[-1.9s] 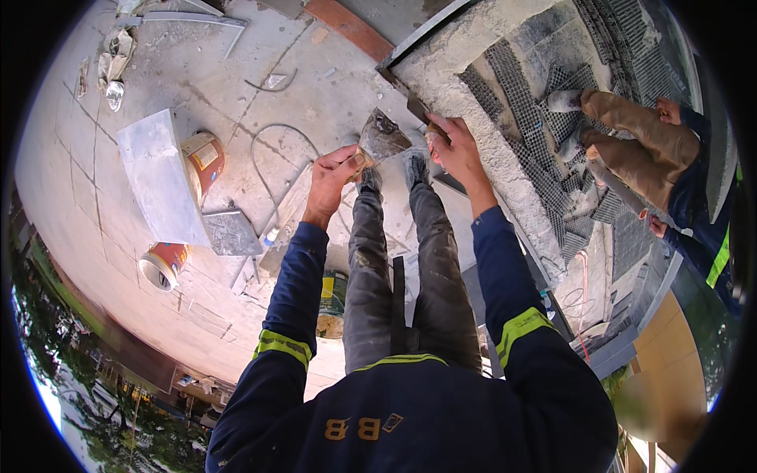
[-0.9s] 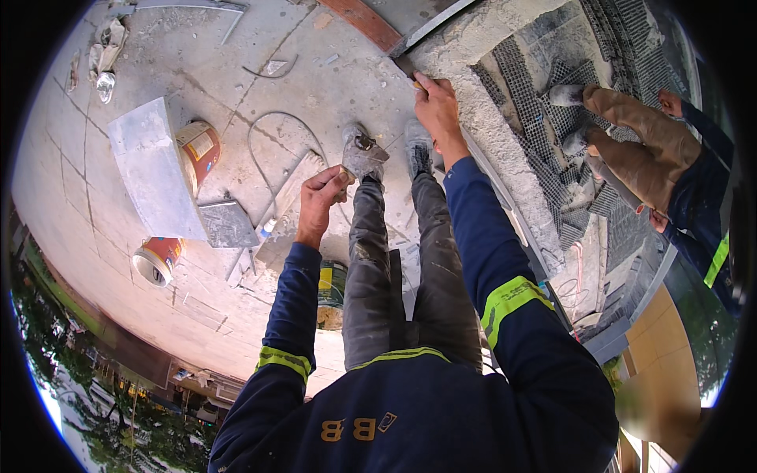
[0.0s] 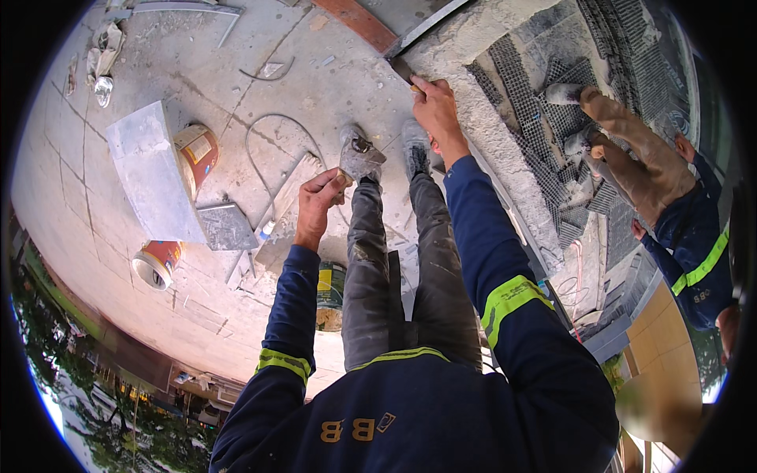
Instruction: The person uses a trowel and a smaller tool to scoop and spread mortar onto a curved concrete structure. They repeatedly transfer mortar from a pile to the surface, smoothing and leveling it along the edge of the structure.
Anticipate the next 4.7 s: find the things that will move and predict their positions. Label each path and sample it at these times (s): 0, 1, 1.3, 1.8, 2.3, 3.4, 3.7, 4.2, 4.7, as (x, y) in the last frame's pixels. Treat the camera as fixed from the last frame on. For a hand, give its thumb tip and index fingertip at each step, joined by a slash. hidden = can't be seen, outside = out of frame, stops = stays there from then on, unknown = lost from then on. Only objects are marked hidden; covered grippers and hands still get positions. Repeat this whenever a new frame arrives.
wide putty knife with worn wooden handle: (356, 164) (394, 123) (382, 127) (360, 155) (375, 140) (383, 163) (384, 163) (376, 168) (373, 170)
narrower putty knife with yellow handle: (408, 77) (433, 112) (427, 86) (407, 72) (446, 100) (425, 53) (412, 48) stops
left hand: (340, 179)/(347, 174) (377, 131)/(385, 130) (364, 142)/(372, 145) (346, 172)/(352, 165) (359, 152)/(367, 149) (370, 181)/(374, 173) (372, 180)/(377, 172) (365, 185)/(369, 176) (361, 189)/(365, 179)
right hand: (418, 95)/(412, 77) (454, 137)/(442, 115) (439, 108)/(432, 90) (421, 92)/(416, 77) (459, 114)/(445, 99) (440, 56)/(431, 49) (430, 51)/(422, 44) (426, 49)/(420, 47) (424, 47)/(417, 43)

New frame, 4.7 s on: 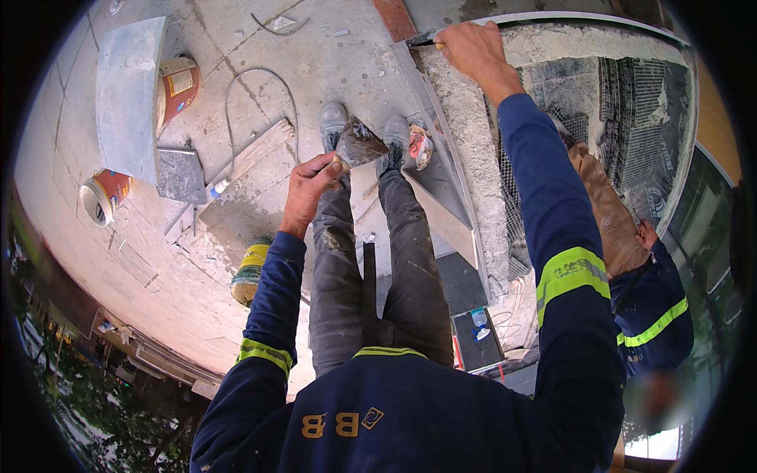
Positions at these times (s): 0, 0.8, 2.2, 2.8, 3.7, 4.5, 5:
wide putty knife with worn wooden handle: (352, 150) (349, 150) (372, 123) (352, 146) (393, 141) (399, 230) (245, 209)
narrower putty knife with yellow handle: (431, 43) (434, 43) (477, 67) (433, 36) (505, 75) (436, 167) (406, 46)
left hand: (335, 165)/(341, 157) (331, 165)/(336, 156) (347, 138)/(357, 131) (334, 160)/(342, 151) (368, 155)/(374, 146) (375, 255)/(386, 233) (241, 222)/(248, 211)
right hand: (449, 47)/(443, 41) (454, 47)/(448, 37) (481, 81)/(486, 69) (445, 44)/(439, 26) (525, 93)/(516, 70) (439, 188)/(439, 175) (389, 62)/(399, 64)

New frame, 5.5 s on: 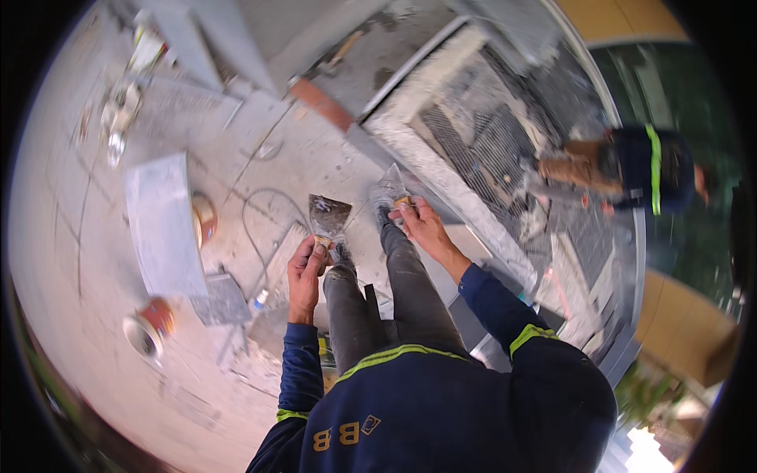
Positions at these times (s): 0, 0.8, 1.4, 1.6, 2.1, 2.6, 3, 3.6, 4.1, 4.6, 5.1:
wide putty knife with worn wooden handle: (326, 225) (577, 250) (618, 228) (614, 193) (594, 123) (612, 82) (602, 37) outside outside outside outside
narrower putty knife with yellow handle: (400, 194) (600, 261) (634, 306) (624, 269) (620, 150) (626, 96) (616, 43) outside outside outside outside
left hand: (322, 247)/(330, 238) (567, 257)/(573, 244) (614, 219)/(609, 220) (609, 183)/(605, 187) (591, 113)/(587, 117) (610, 77)/(608, 80) (601, 34)/(600, 35) outside outside outside outside
right hand: (403, 206)/(399, 202) (597, 275)/(589, 265) (629, 316)/(626, 302) (623, 272)/(619, 266) (622, 155)/(620, 154) (629, 105)/(631, 99) (621, 52)/(621, 46) outside outside outside outside

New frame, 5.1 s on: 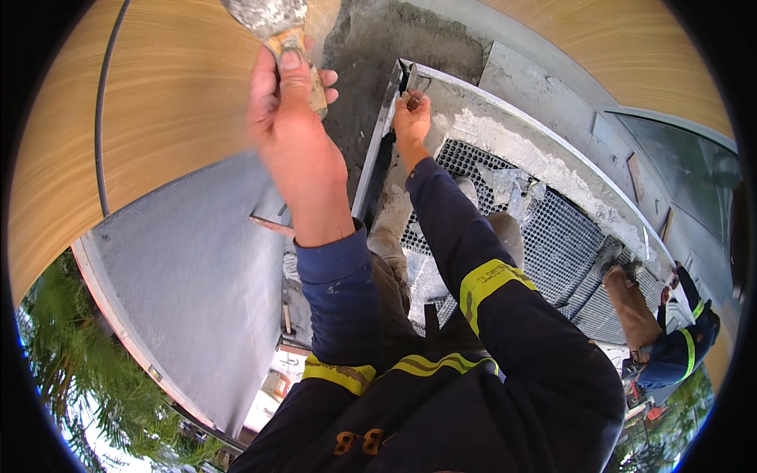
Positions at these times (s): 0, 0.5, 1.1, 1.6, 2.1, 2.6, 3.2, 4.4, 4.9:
wide putty knife with worn wooden handle: (282, 33) (255, 32) (235, 45) (244, 37) (260, 33) (268, 32) (269, 23) (265, 56) (315, 6)
narrower putty knife with yellow handle: (412, 92) (401, 90) (393, 79) (402, 80) (417, 74) (416, 76) (407, 95) (399, 73) (448, 84)
left hand: (293, 56)/(291, 37) (261, 53)/(260, 34) (237, 67)/(239, 47) (248, 57)/(250, 39) (259, 49)/(264, 30) (270, 42)/(271, 24) (269, 44)/(272, 26) (244, 51)/(252, 33) (303, 37)/(314, 23)
right hand: (398, 98)/(409, 93) (391, 95)/(402, 90) (382, 88)/(394, 85) (399, 87)/(405, 83) (421, 79)/(422, 76) (419, 79)/(421, 75) (406, 100)/(409, 102) (393, 64)/(404, 62) (469, 99)/(466, 86)

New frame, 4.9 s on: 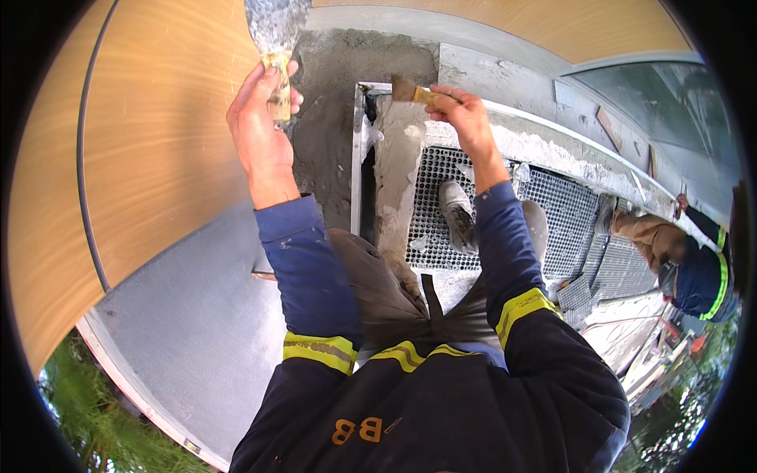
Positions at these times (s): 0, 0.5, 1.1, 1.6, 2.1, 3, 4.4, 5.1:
wide putty knife with worn wooden handle: (277, 41) (383, 70) (367, 18) (353, 46) (342, 57) (291, 89) (307, 78) (318, 77)
narrower putty knife with yellow handle: (414, 92) (429, 54) (426, 45) (433, 26) (445, 18) (390, 99) (381, 108) (368, 112)
left hand: (272, 73)/(278, 59) (359, 81)/(368, 71) (357, 49)/(349, 33) (335, 67)/(339, 58) (320, 78)/(329, 69) (286, 107)/(281, 108) (297, 91)/(287, 91) (306, 90)/(294, 87)
right hand: (437, 100)/(431, 89) (461, 80)/(444, 49) (443, 73)/(434, 59) (453, 59)/(449, 36) (470, 40)/(459, 22) (405, 105)/(406, 95) (389, 122)/(395, 115) (368, 127)/(376, 120)

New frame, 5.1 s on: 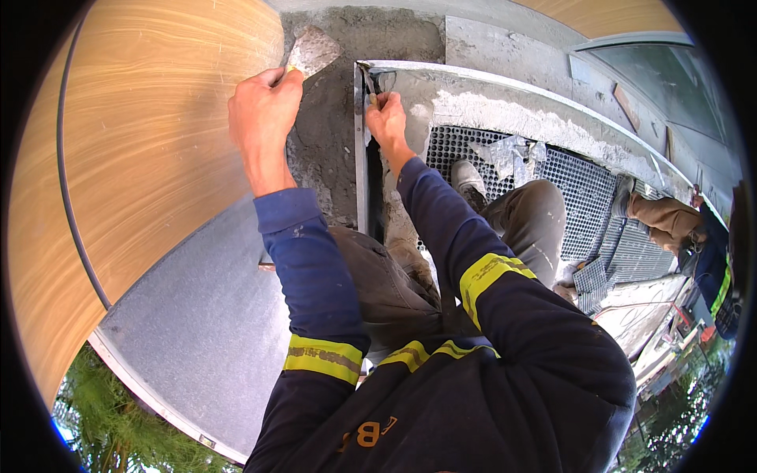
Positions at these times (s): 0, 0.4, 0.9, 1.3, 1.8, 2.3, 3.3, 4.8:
wide putty knife with worn wooden handle: (306, 59) (307, 58) (306, 48) (306, 47) (305, 46) (309, 46) (295, 53) outside
narrower putty knife with yellow handle: (371, 91) (372, 92) (393, 80) (389, 78) (387, 78) (391, 76) (389, 69) outside
left hand: (293, 75)/(282, 72) (298, 74)/(286, 71) (297, 66)/(285, 64) (299, 65)/(288, 64) (299, 66)/(285, 64) (302, 65)/(288, 63) (283, 72)/(272, 73) (349, 9)/outside
right hand: (372, 107)/(381, 99) (372, 101)/(379, 102) (401, 92)/(407, 81) (399, 89)/(401, 78) (396, 87)/(398, 77) (399, 86)/(401, 76) (404, 71)/(399, 60) (406, 13)/(403, 17)

